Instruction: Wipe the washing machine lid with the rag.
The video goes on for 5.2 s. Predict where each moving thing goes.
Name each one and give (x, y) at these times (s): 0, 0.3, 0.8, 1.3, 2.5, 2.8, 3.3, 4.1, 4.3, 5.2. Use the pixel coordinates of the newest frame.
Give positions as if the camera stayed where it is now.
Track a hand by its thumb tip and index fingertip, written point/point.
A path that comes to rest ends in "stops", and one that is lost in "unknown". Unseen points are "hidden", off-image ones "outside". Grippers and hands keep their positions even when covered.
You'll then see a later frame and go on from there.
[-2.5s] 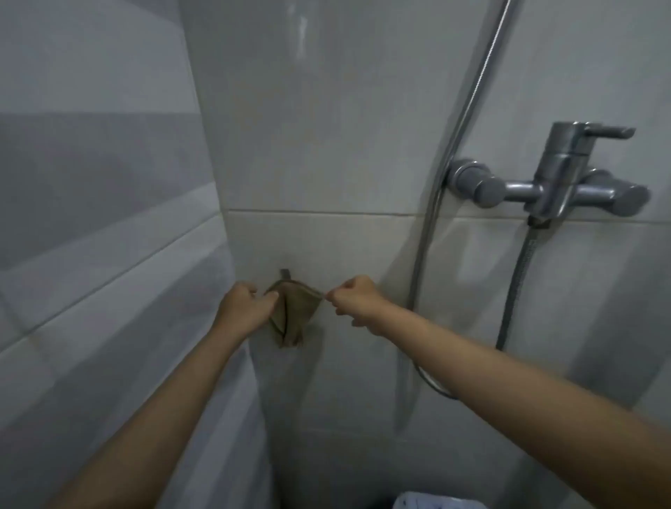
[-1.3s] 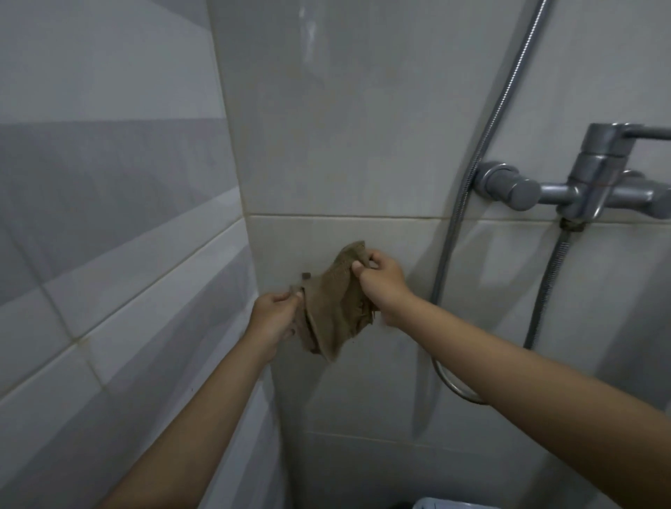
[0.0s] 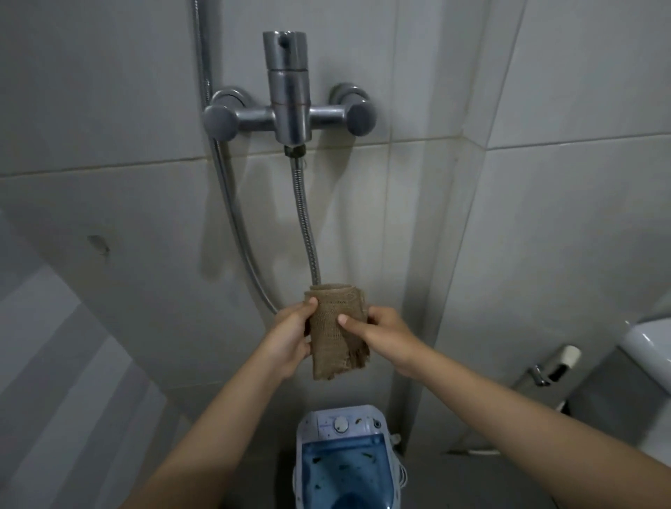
brown rag: (338, 332) (355, 352) (348, 369) (342, 393) (340, 444) (321, 431) (303, 418) (299, 484) (295, 497) outside
left hand: (318, 300)/(334, 303) (340, 321)/(348, 324) (336, 367)/(336, 349) (337, 404)/(338, 378) (320, 480)/(306, 466) outside/(287, 471) outside/(295, 461) outside/(299, 461) outside/(300, 461) outside/(301, 468)
right hand: (339, 317)/(337, 316) (353, 329)/(353, 326) (344, 358)/(349, 356) (339, 414)/(345, 370) (333, 442)/(336, 430) (321, 430)/(322, 423) (312, 424)/(309, 412) (309, 482)/(296, 470) (305, 502)/(292, 488) outside

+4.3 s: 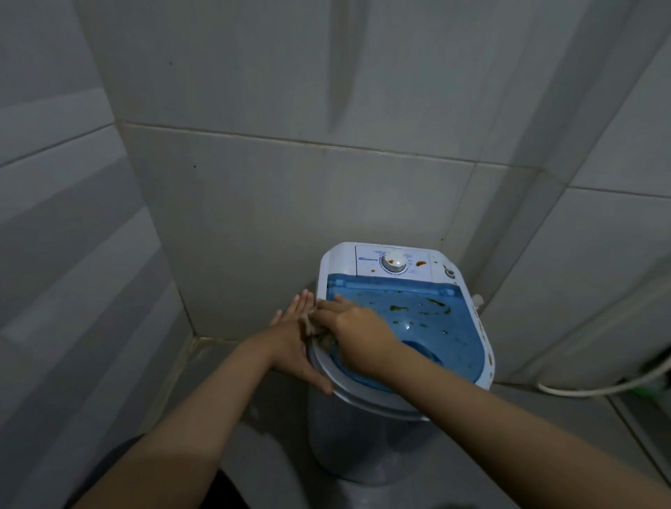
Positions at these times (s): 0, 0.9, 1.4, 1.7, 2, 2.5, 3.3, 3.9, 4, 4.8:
brown rag: (312, 325) (401, 410) (466, 283) (451, 259) (462, 279) (489, 339) (462, 385) (397, 268) (379, 250) (352, 279)
left hand: (334, 393)/(321, 294) (361, 398)/(328, 289) (378, 400)/(342, 287) (375, 399)/(342, 288) (377, 398)/(343, 288) (382, 400)/(344, 290) (386, 402)/(344, 292) (379, 401)/(344, 291) (377, 400)/(344, 291) (374, 397)/(342, 290)
right hand: (329, 335)/(309, 313) (415, 404)/(376, 389) (483, 293)/(463, 273) (459, 265)/(448, 244) (468, 283)/(459, 271) (505, 355)/(479, 332) (466, 422)/(449, 405) (412, 279)/(395, 261) (390, 260)/(376, 244) (360, 279)/(351, 270)

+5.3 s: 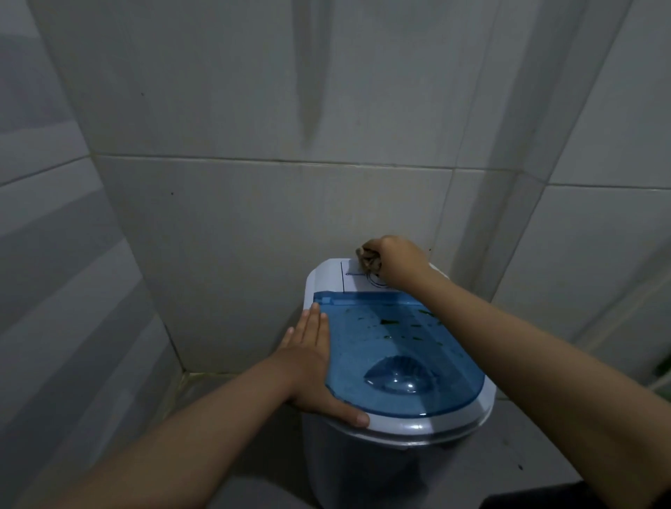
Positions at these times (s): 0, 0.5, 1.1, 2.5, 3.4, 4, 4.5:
brown rag: (368, 260) (368, 285) (397, 263) (432, 285) (445, 365) (420, 289) (419, 327)
right hand: (378, 263)/(366, 253) (387, 284)/(375, 283) (403, 264)/(393, 260) (440, 288)/(423, 276) (461, 397)/(447, 375) (429, 287)/(414, 281) (433, 336)/(409, 316)

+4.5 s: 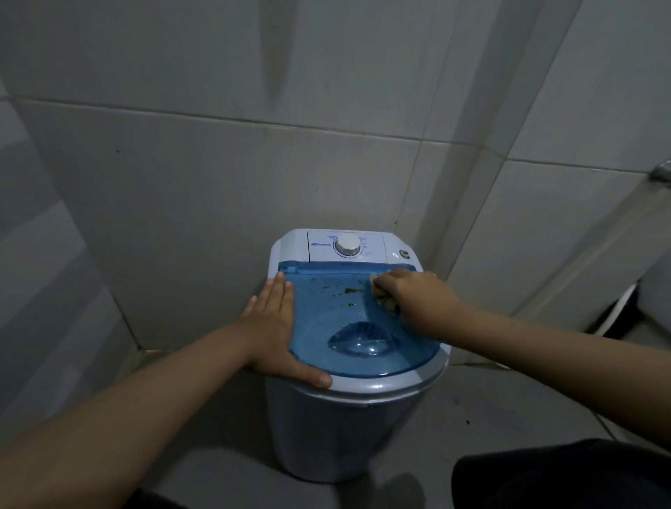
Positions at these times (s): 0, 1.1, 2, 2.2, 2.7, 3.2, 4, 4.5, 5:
brown rag: (383, 295) (361, 291) (309, 272) (320, 294) (339, 287) (300, 275) (351, 368) (320, 356) (393, 362)
left hand: (333, 383)/(293, 277) (332, 382)/(292, 277) (329, 382)/(294, 277) (328, 382)/(293, 278) (330, 383)/(292, 278) (330, 382)/(289, 277) (330, 383)/(274, 281) (331, 384)/(290, 279) (331, 385)/(291, 280)
right hand: (395, 303)/(374, 285) (368, 290)/(349, 279) (321, 269)/(304, 266) (332, 293)/(313, 287) (348, 286)/(324, 280) (313, 271)/(296, 270) (367, 364)/(333, 367) (347, 357)/(320, 353) (430, 348)/(390, 364)

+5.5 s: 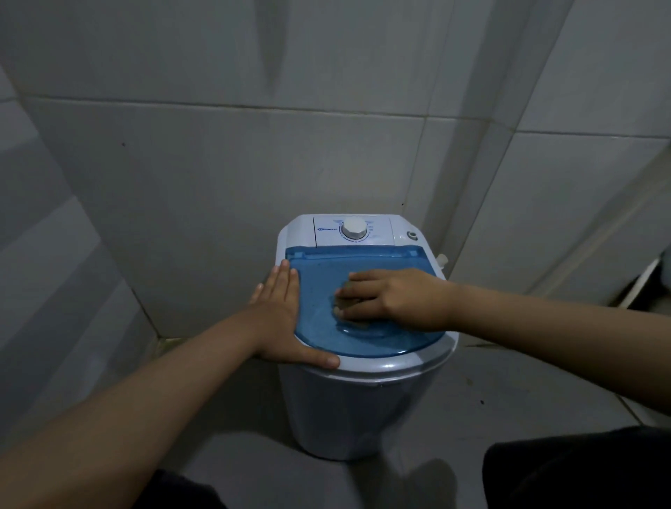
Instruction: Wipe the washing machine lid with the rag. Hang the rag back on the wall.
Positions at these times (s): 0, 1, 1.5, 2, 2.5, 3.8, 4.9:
brown rag: (348, 312) (382, 301) (375, 343) (446, 302) (427, 209) hidden hidden
left hand: (341, 365)/(298, 264) (340, 364)/(297, 265) (340, 364)/(297, 266) (347, 364)/(297, 262) (434, 216)/(432, 199) unknown
right hand: (366, 314)/(343, 311) (391, 299)/(361, 298) (400, 344)/(369, 345) (452, 302)/(424, 303) (420, 198)/(418, 196) unknown

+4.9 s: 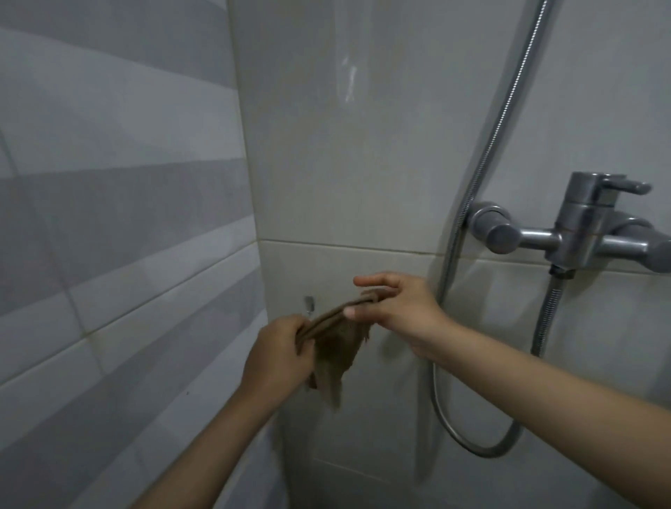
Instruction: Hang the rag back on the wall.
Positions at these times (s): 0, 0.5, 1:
brown rag: (338, 344) (309, 324) (312, 340)
left hand: (308, 338)/(311, 340) (284, 315)/(284, 311) (297, 324)/(304, 315)
right hand: (341, 314)/(350, 287) (342, 337)/(327, 313) (321, 331)/(313, 311)

